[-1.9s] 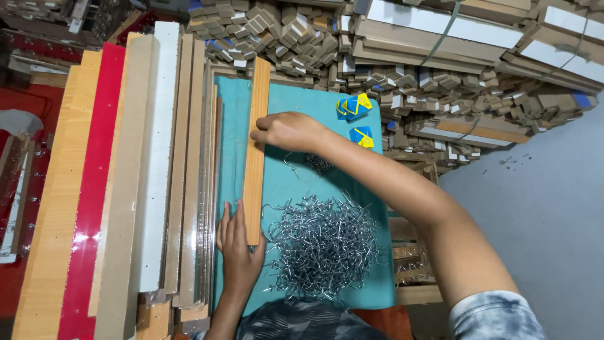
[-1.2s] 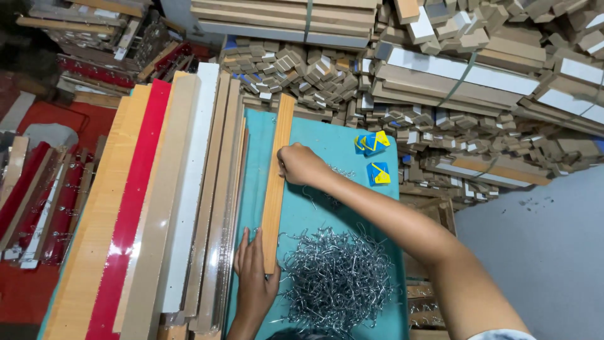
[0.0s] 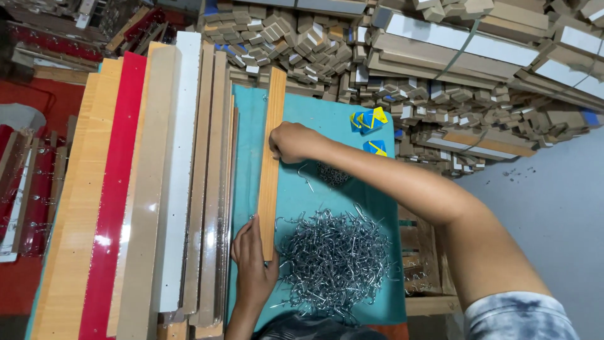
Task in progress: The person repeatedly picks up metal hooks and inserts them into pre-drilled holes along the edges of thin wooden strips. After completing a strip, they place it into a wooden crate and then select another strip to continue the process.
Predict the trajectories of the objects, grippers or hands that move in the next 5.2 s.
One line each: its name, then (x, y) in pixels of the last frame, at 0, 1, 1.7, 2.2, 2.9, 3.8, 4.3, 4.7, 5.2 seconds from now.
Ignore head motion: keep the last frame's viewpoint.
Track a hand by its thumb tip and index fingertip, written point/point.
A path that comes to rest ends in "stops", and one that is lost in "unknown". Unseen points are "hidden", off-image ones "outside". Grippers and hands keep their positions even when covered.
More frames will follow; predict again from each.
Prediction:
metal hook: (305, 177) (305, 177) (309, 189) (281, 200) (269, 198) (269, 201) (274, 202) stops
metal hook: (283, 221) (283, 221) (283, 221) (283, 221) hidden hidden hidden (282, 218) (289, 198)
right hand: (277, 154)/(278, 155) (282, 152)/(277, 154) (305, 181)/(315, 177) (285, 200)/(278, 196) (285, 207)/(280, 206) (277, 204)/(275, 201) (271, 203)/(283, 210) (287, 234)/(286, 220) (289, 213)/(298, 194)

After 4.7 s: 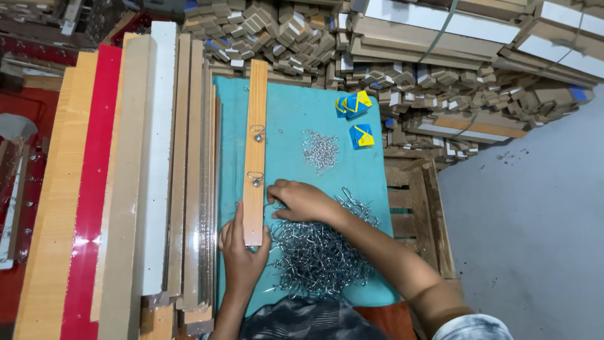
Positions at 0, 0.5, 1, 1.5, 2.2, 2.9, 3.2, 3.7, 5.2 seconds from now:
light orange wooden strip: (256, 152) (257, 153) (257, 152) (256, 153) (258, 152) (259, 153) (259, 153) (261, 155) (256, 166)
metal hook: (270, 202) (277, 183) (281, 190) (262, 224) (259, 232) (258, 234) (259, 233) (251, 247) (251, 247)
metal hook: hidden hidden hidden hidden hidden hidden hidden (316, 203) (271, 101)
left hand: (265, 230)/(240, 203) (265, 231)/(239, 203) (267, 231)/(240, 203) (266, 236)/(240, 204) (263, 237)/(240, 205) (263, 239)/(241, 205) (262, 240)/(240, 205) (264, 238)/(244, 207) (264, 251)/(240, 218)
right hand: (275, 217)/(273, 204) (275, 196)/(284, 177) (274, 200)/(273, 192) (261, 224)/(258, 220) (262, 237)/(256, 230) (261, 236)/(255, 235) (260, 241)/(257, 233) (309, 210)/(320, 202) (271, 105)/(269, 108)

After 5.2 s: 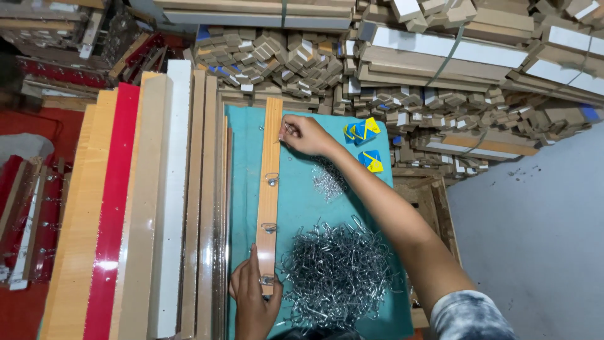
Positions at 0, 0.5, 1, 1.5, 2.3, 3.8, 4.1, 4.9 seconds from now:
light orange wooden strip: (269, 195) (270, 197) (268, 197) (267, 198) (268, 202) (269, 205) (270, 201) (333, 190)
metal hook: (273, 180) (273, 180) (273, 180) (273, 180) (273, 180) (273, 180) (273, 180) (346, 191)
metal hook: (269, 229) (269, 229) (269, 229) (269, 229) (269, 229) (269, 229) (269, 229) (309, 244)
metal hook: (267, 280) (267, 280) (267, 280) (267, 280) (267, 280) (267, 280) (267, 280) (270, 297)
metal hook: (284, 133) (269, 128) (274, 140) (274, 140) (274, 140) (274, 140) (274, 140) (382, 143)
metal hook: hidden hidden hidden (311, 241) (298, 122) (276, 109) (282, 110) (406, 101)
left hand: (276, 281)/(253, 247) (275, 279)/(254, 246) (276, 278)/(252, 245) (276, 277)/(252, 246) (276, 283)/(253, 252) (277, 284)/(254, 253) (275, 285)/(252, 253) (277, 299)/(249, 255)
right hand: (284, 135)/(281, 138) (278, 138)/(275, 138) (305, 217)/(305, 206) (309, 250)/(310, 238) (293, 120)/(290, 121) (271, 121)/(280, 110) (285, 93)/(285, 102) (415, 90)/(407, 94)

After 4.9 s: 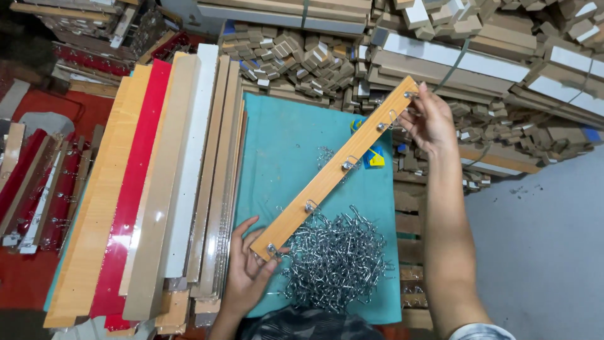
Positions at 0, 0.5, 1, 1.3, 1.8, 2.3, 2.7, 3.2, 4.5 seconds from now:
light orange wooden strip: (337, 168) (352, 189) (399, 255) (434, 302) (431, 271) (428, 254) (408, 256) (408, 261) (402, 263)
metal hook: (348, 164) (373, 189) (445, 267) (491, 316) (463, 278) (444, 257) (422, 259) (423, 264) (415, 262)
metal hook: (311, 207) (328, 215) (396, 276) (455, 325) (444, 284) (428, 259) (405, 259) (403, 263) (396, 264)
metal hook: (272, 249) (281, 243) (340, 286) (406, 335) (416, 292) (405, 260) (382, 259) (380, 263) (374, 265)
metal hook: (384, 127) (415, 167) (488, 260) (517, 308) (481, 272) (463, 255) (442, 258) (444, 263) (438, 263)
metal hook: (410, 95) (442, 148) (504, 248) (521, 300) (483, 267) (466, 255) (449, 258) (451, 264) (446, 263)
left hand: (277, 259)/(255, 219) (276, 245)/(267, 213) (344, 289)/(348, 267) (427, 336)/(437, 325) (449, 282)/(450, 274) (399, 251)/(404, 247) (380, 254)/(382, 249) (379, 258)/(380, 254) (371, 266)/(370, 251)
right hand: (418, 86)/(411, 90) (454, 141)/(441, 142) (510, 246)/(501, 242) (516, 294)/(500, 289) (454, 264)/(442, 264) (407, 280)/(407, 270) (420, 278)/(418, 273) (419, 279)/(416, 274) (421, 285)/(415, 271)

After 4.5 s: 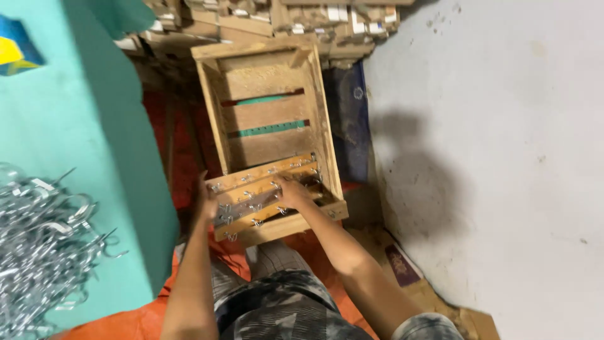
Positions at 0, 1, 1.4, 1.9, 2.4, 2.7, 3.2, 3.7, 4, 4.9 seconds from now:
light orange wooden strip: (261, 171) (251, 184) (251, 184) (251, 184) hidden hidden hidden hidden hidden hidden
left hand: (213, 189)/(206, 172) outside unknown
right hand: (276, 195)/(273, 178) outside outside outside outside outside outside outside outside unknown

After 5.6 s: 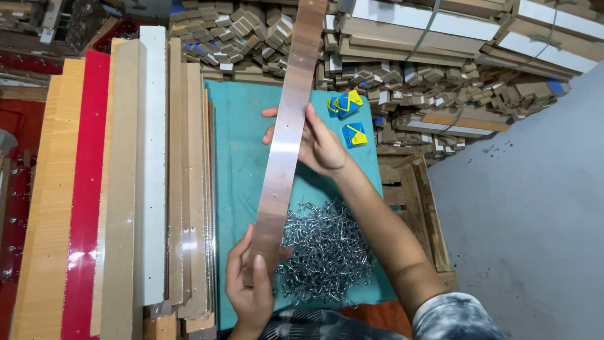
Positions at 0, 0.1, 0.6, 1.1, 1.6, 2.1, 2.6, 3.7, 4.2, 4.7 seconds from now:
brown and lavender wooden strip: (288, 132) (291, 133) (276, 142) (219, 167) (268, 146) (248, 167) (249, 165) stops
small metal screw eye: hidden hidden hidden hidden hidden hidden (317, 146) (251, 116) stops
left hand: (259, 258)/(252, 229) (250, 260)/(247, 230) (221, 245)/(232, 214) (155, 291)/(178, 213) (268, 262)/(254, 218) (259, 261)/(260, 220) (263, 260)/(261, 217) (270, 244)/(256, 212) (268, 243)/(255, 212) (259, 253)/(256, 213)
right hand: (310, 106)/(265, 114) (315, 107)/(275, 112) (310, 123)/(300, 95) (281, 120)/(283, 112) (262, 140)/(279, 129) (240, 185)/(255, 182) (316, 150)/(318, 148) (250, 114)/(252, 113) (251, 116)/(255, 119) (250, 118)/(257, 121)

